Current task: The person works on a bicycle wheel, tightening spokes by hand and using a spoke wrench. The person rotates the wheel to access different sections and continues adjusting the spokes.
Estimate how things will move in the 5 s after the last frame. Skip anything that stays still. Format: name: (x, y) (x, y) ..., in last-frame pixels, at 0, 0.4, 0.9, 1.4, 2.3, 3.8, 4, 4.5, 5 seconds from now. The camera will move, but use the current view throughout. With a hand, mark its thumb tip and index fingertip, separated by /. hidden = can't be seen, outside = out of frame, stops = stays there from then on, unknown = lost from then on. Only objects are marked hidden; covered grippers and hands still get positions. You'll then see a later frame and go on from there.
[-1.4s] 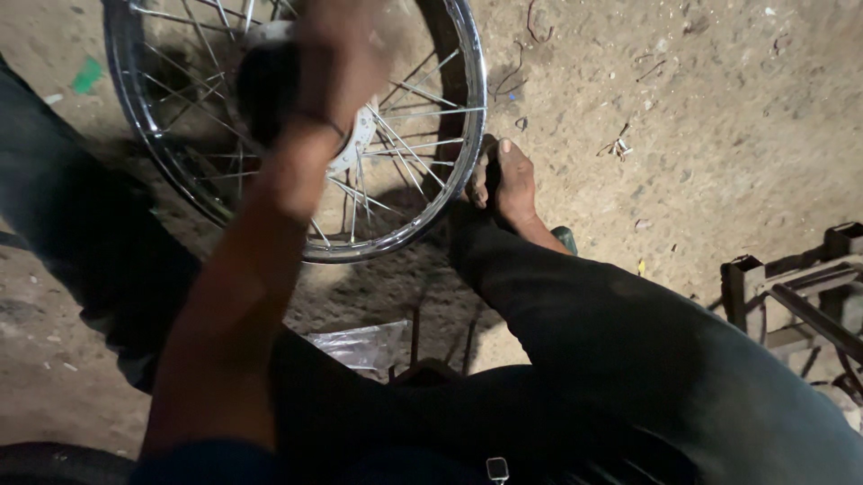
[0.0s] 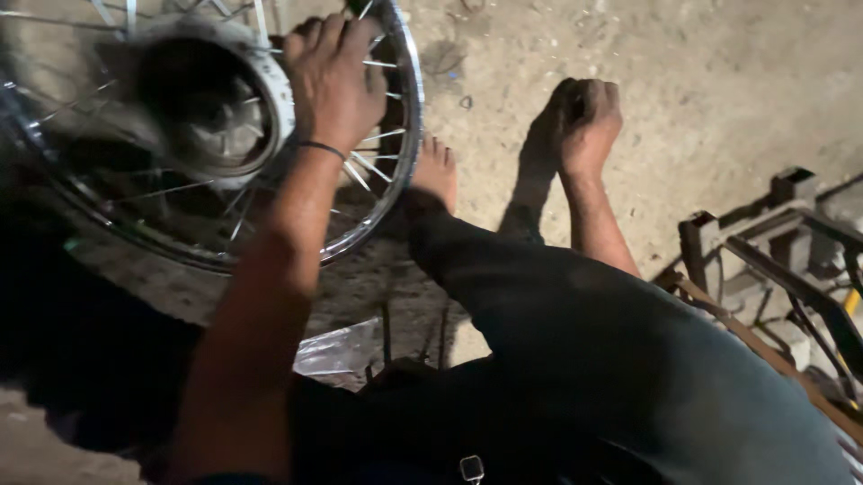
left hand: (367, 67)/(371, 39) (379, 70)/(382, 59) (383, 73)/(386, 62) (386, 78)/(383, 60) (389, 72)/(381, 63) (371, 46)/(376, 25) (370, 45)/(375, 24) (374, 46)/(377, 25) (382, 33)/(374, 28)
right hand: (565, 99)/(575, 94) (455, 71)/(453, 66) (417, 72)/(412, 64) (410, 62)/(415, 77) (435, 132)/(426, 161) (475, 37)/(483, 39) (407, 13)/(408, 17) (399, 15)/(407, 30) (428, 122)/(413, 114)

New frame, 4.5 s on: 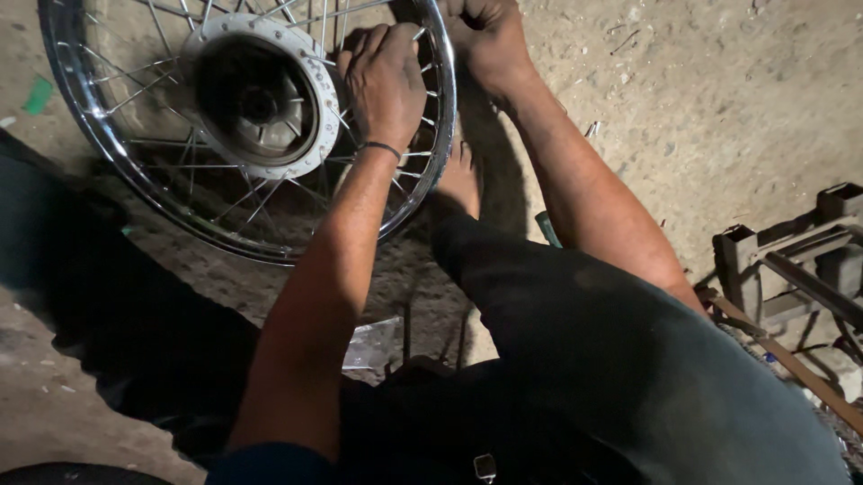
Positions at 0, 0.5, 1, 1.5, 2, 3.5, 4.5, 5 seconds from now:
left hand: (409, 49)/(413, 29) (418, 37)/(410, 32) (418, 39)/(407, 27) (416, 36)/(412, 29) (465, 115)/(426, 54) (344, 50)/(354, 25) (391, 49)/(392, 43) (404, 51)/(398, 51)
right hand: (434, 20)/(441, 34) (457, 123)/(444, 115) (459, 134)/(447, 140) (467, 128)/(452, 145) (484, 125)/(462, 136) (534, 141)/(538, 150) (577, 127)/(575, 126) (448, 52)/(446, 52)

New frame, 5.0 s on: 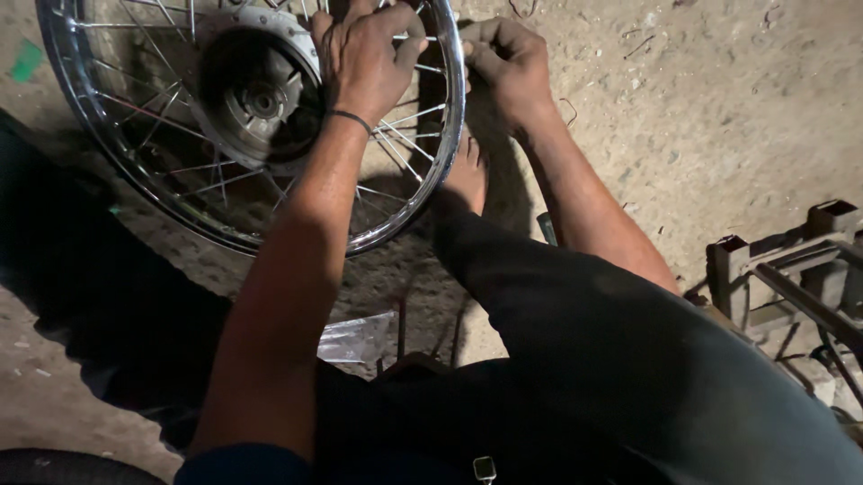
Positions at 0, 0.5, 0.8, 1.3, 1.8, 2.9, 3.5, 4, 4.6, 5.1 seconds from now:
chrome spoked wheel: (256, 86) (259, 87) (259, 87) (259, 88) (260, 88) (269, 91) (265, 90) (268, 90) (260, 75) (271, 74)
left hand: (419, 41)/(413, 40) (422, 40)/(415, 42) (422, 40)/(416, 37) (424, 39)/(417, 34) (424, 40)/(416, 36) (437, 82)/(432, 71) (426, 38)/(424, 40) (425, 41)/(427, 37) (432, 34)/(429, 25) (431, 32)/(429, 33)
right hand: (464, 45)/(462, 45) (449, 40)/(450, 37) (450, 32)/(454, 47) (453, 23)/(456, 43) (452, 25)/(451, 40) (510, 48)/(498, 51) (457, 21)/(463, 32) (454, 7)/(462, 21) outside (445, 12)/(443, 4)

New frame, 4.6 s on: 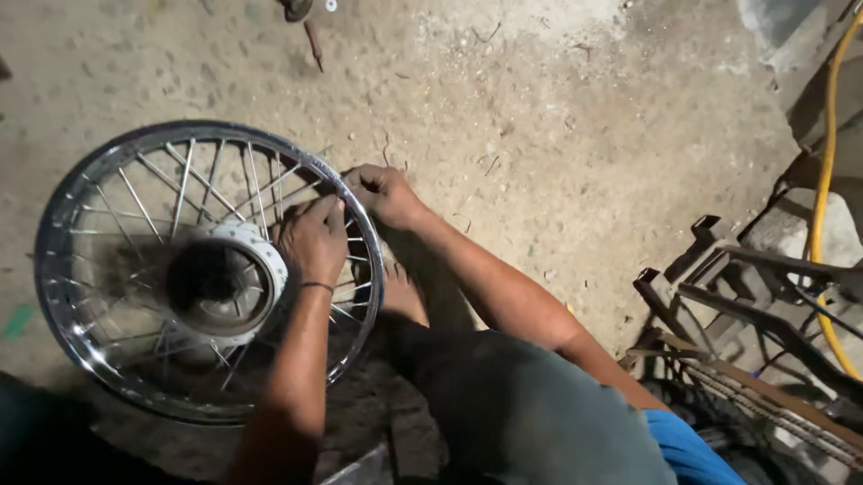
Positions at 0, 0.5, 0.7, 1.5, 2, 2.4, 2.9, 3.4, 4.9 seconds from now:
chrome spoked wheel: (212, 273) (229, 265) (231, 267) (232, 269) (230, 271) (232, 271) (232, 271) (231, 271) (220, 278)
left hand: (340, 204)/(337, 198) (339, 203)/(338, 204) (339, 200)/(337, 201) (341, 203)/(327, 191) (339, 201)/(329, 193) (341, 203)/(323, 186) (338, 195)/(329, 190) (338, 196)/(327, 193) (169, 438)/(156, 439)
right hand: (337, 183)/(332, 181) (343, 189)/(340, 184) (345, 185)/(343, 186) (400, 248)/(393, 272) (385, 253)/(374, 268) (383, 251)/(372, 269) (382, 251)/(371, 272) (378, 252)/(365, 272) outside/(521, 453)

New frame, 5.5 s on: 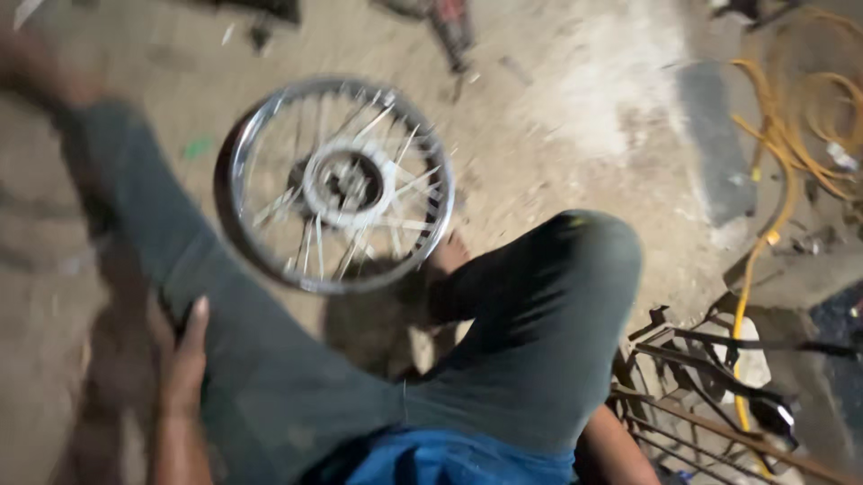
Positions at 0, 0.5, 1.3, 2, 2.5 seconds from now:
left hand: (202, 302)/(157, 279) (157, 317)/(109, 323) (170, 459)/(136, 445) (305, 266)/(297, 238) (323, 215)/(324, 220)
right hand: (548, 294)/(524, 290) (567, 253)/(543, 239) (590, 207)/(556, 203) (383, 249)/(381, 231) (331, 322)/(336, 314)

